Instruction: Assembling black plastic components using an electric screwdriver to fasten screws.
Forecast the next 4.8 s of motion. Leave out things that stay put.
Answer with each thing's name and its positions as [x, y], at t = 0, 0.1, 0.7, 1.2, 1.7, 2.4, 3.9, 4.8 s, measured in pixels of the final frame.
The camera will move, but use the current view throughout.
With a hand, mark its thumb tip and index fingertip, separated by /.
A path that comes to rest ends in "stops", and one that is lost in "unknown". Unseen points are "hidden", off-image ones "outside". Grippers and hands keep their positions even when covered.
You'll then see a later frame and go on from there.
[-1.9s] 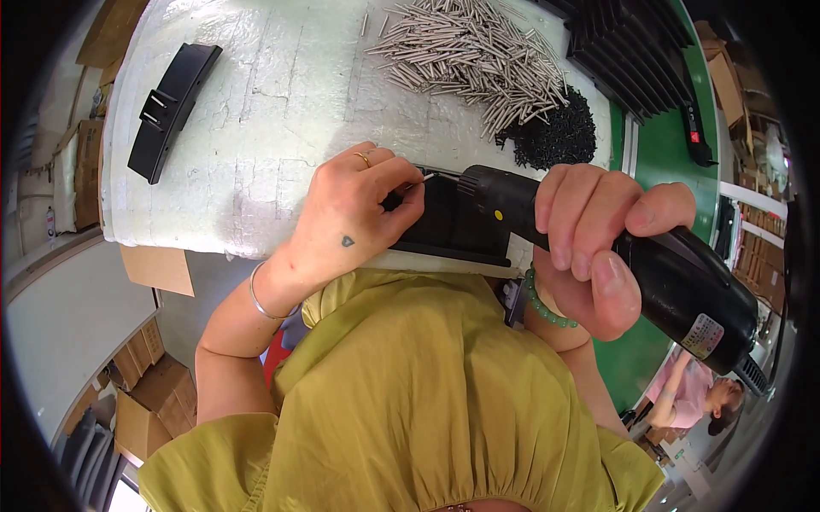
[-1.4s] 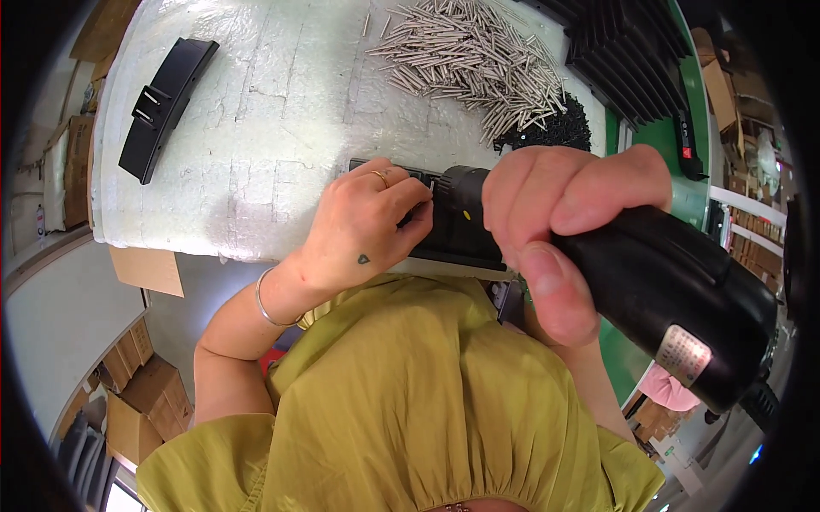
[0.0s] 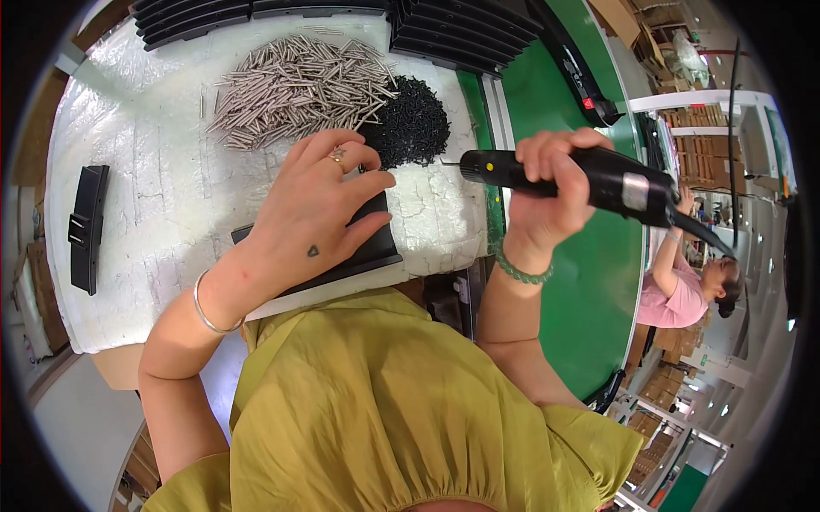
black electric screwdriver: [570, 177] [580, 191] [585, 260] [544, 249] [514, 260] [437, 248] [577, 205] [586, 224]
black plastic panel: [327, 253] [327, 253] [327, 253] [327, 253] [327, 253] [327, 253] [84, 221] hidden
silver metal pin: hidden hidden hidden [295, 234] [295, 234] [295, 234] [68, 255] hidden
silver metal pin: hidden hidden hidden hidden [252, 162] hidden [79, 248] hidden
left hand: [374, 213]/[387, 177] [392, 198]/[407, 168] [416, 205]/[420, 192] [211, 100]/[198, 105] [256, 173]/[258, 161] unknown
right hand: [563, 157]/[582, 133] [584, 177]/[605, 149] [621, 303]/[661, 257] [564, 271]/[607, 216] [542, 294]/[592, 230] [409, 268]/[454, 198] [609, 203]/[616, 170] [585, 216]/[598, 182]

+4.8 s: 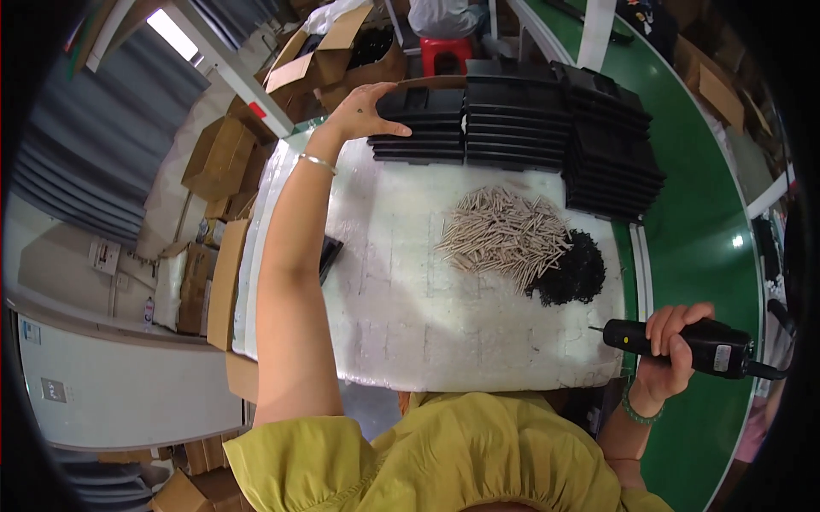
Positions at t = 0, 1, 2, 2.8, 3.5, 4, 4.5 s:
black electric screwdriver: [679, 343] [673, 314] [678, 333] [650, 359] [628, 358] [585, 348] [576, 347]
black plastic panel: [420, 102] [503, 349] stops
left hand: [406, 133]/[397, 86] [500, 371]/[512, 316] [568, 274]/[572, 271] [521, 298]/[533, 296] [492, 304]/[501, 291] [490, 336]/[493, 331] [495, 340]/[494, 336]
right hand: [678, 337]/[690, 312] [659, 300]/[671, 281] [694, 345]/[718, 312] [665, 390]/[693, 362] [640, 386]/[671, 354] [579, 366]/[603, 333] [562, 364]/[587, 334]

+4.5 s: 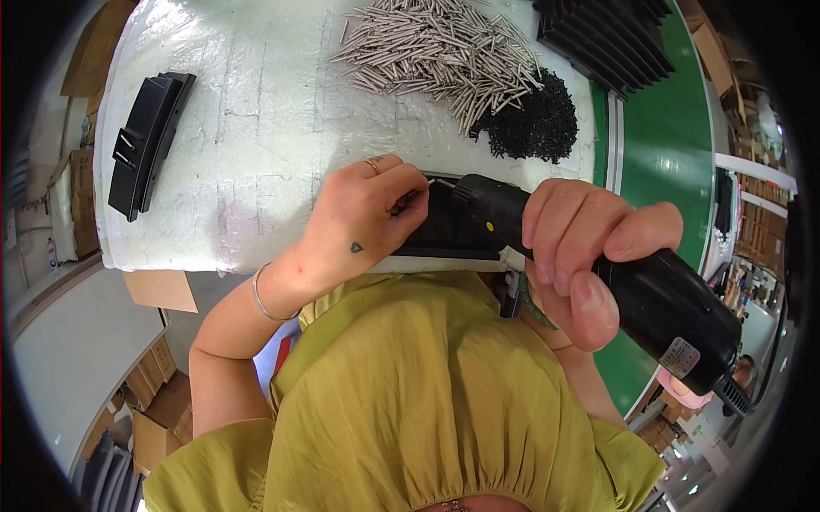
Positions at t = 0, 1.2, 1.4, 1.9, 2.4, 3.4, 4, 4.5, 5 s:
black electric screwdriver: [602, 262] [671, 221] [671, 218] [682, 249] [698, 275] [678, 273] [638, 279] [628, 272] [624, 260]
silver metal pin: [429, 182] [427, 206] [427, 206] [427, 206] [427, 206] [427, 206] [427, 206] hidden hidden
left hand: [421, 199]/[420, 192] [497, 508]/outside [525, 430]/[572, 498] [531, 169]/[540, 150] [550, 163]/[550, 146] [345, 31]/[331, 27] [431, 179]/[439, 172] [425, 189]/[432, 184] [427, 194]/[432, 190]
right hand: [572, 288]/[625, 245] [679, 206]/[699, 185] [674, 198]/[693, 182] [698, 241]/[720, 216] [716, 299]/[748, 273] [694, 296]/[731, 262] [631, 310]/[679, 264] [606, 304]/[655, 258] [578, 271]/[633, 218]

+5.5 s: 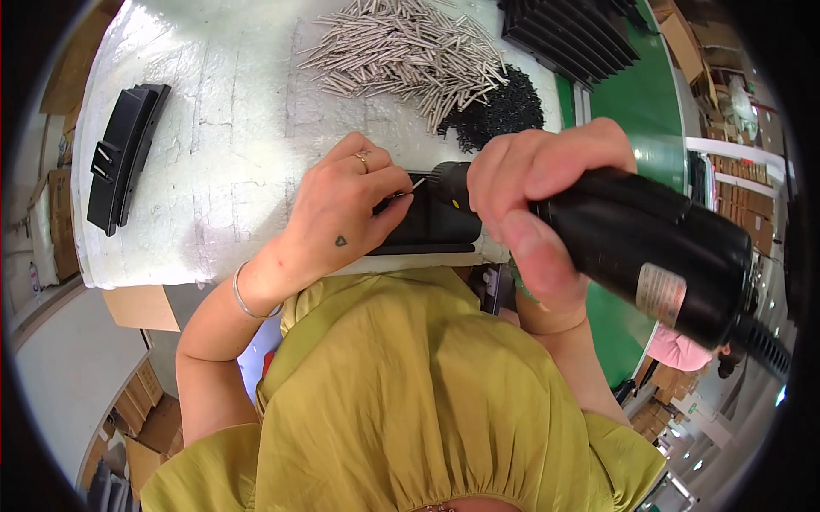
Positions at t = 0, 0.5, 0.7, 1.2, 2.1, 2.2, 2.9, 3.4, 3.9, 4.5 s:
black electric screwdriver: [596, 224] [644, 204] [646, 193] [670, 228] [677, 251] [675, 256] [649, 242] [548, 214] [524, 204] [449, 171]
black plastic panel: [410, 220] [400, 258] [385, 195] [386, 210] stops
silver metal pin: hidden hidden hidden hidden hidden hidden [312, 57] [355, 172] [355, 174] [368, 179]
left hand: [401, 202]/[401, 192] [385, 281]/[413, 212] [362, 187]/[384, 149] [499, 162]/[516, 137] [521, 164]/[521, 150] [517, 173]/[520, 157] [295, 65]/[298, 56] [337, 192]/[346, 180] [342, 193]/[346, 181] [370, 206]/[366, 198]
right hand: [513, 220]/[557, 170] [640, 183]/[659, 157] [630, 166]/[649, 148] [682, 226]/[704, 196] [696, 281]/[728, 249] [698, 289]/[726, 258] [672, 263]/[704, 220] [532, 243]/[571, 168] [503, 233]/[539, 150] [409, 204]/[431, 80]

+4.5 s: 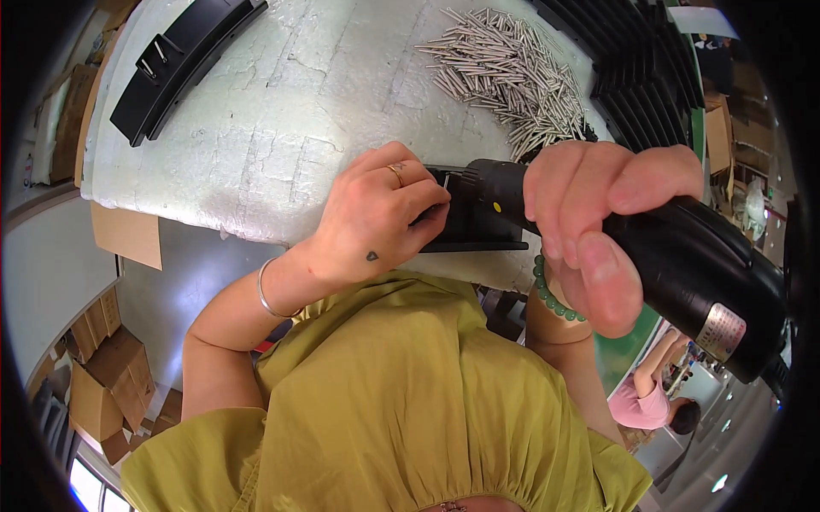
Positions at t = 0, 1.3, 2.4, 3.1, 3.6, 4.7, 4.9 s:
black electric screwdriver: [628, 243] [690, 275] [686, 299] [675, 327] [680, 313] [644, 305] [645, 302]
black plastic panel: [455, 215] [463, 210] [479, 236] stops
silver metal pin: [446, 183] hidden [473, 214] [473, 214] [473, 214] hidden hidden
silver metal pin: hidden hidden hidden hidden [425, 48] [484, 203] [488, 204]
left hand: [436, 209]/[438, 201] [442, 240]/[460, 184] [554, 171]/[559, 165] [563, 172]/[559, 192] [412, 43]/[416, 38] [463, 205]/[475, 201] [468, 206]/[477, 203]
right hand: [581, 249]/[640, 177] [697, 285]/[737, 247] [697, 315]/[727, 295] [691, 384]/[718, 358] [687, 356]/[716, 333] [627, 328]/[664, 300] [627, 322]/[665, 290]

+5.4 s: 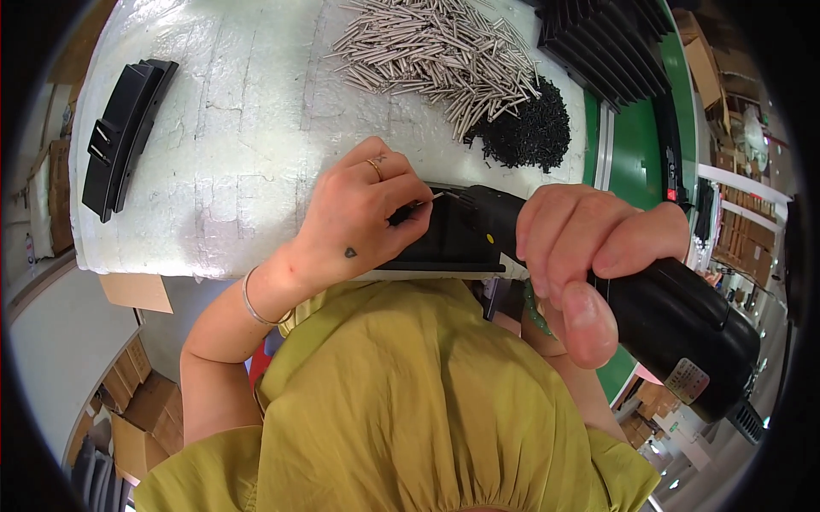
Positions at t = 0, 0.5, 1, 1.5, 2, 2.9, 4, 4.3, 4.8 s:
black electric screwdriver: [612, 275] [649, 273] [666, 268] [661, 265] [653, 410] [669, 350] [658, 270] [652, 254] [659, 256]
black plastic panel: [136, 137] [136, 137] [134, 133] [132, 128] [614, 183] hidden [648, 372] stops
black plastic panel: [120, 136] [120, 136] [121, 130] [122, 125] [620, 172] hidden [649, 371] stops
black plastic panel: [429, 233] [421, 232] [101, 84] [111, 120] [628, 161] hidden [650, 368] stops
black plastic panel: hidden hidden hidden hidden hidden outside [397, 224] stops
left hand: [412, 204]/[420, 199] [421, 228]/[441, 175] [90, 118]/[113, 61] [135, 180]/[81, 105] [478, 199]/[561, 64] unknown
right hand: [556, 301]/[618, 261] [667, 314]/[710, 266] [689, 276]/[706, 249] [682, 275]/[695, 250] [623, 442]/[640, 424] [645, 371]/[677, 349] [642, 245]/[667, 224] [630, 228]/[655, 207] [650, 236]/[673, 209]

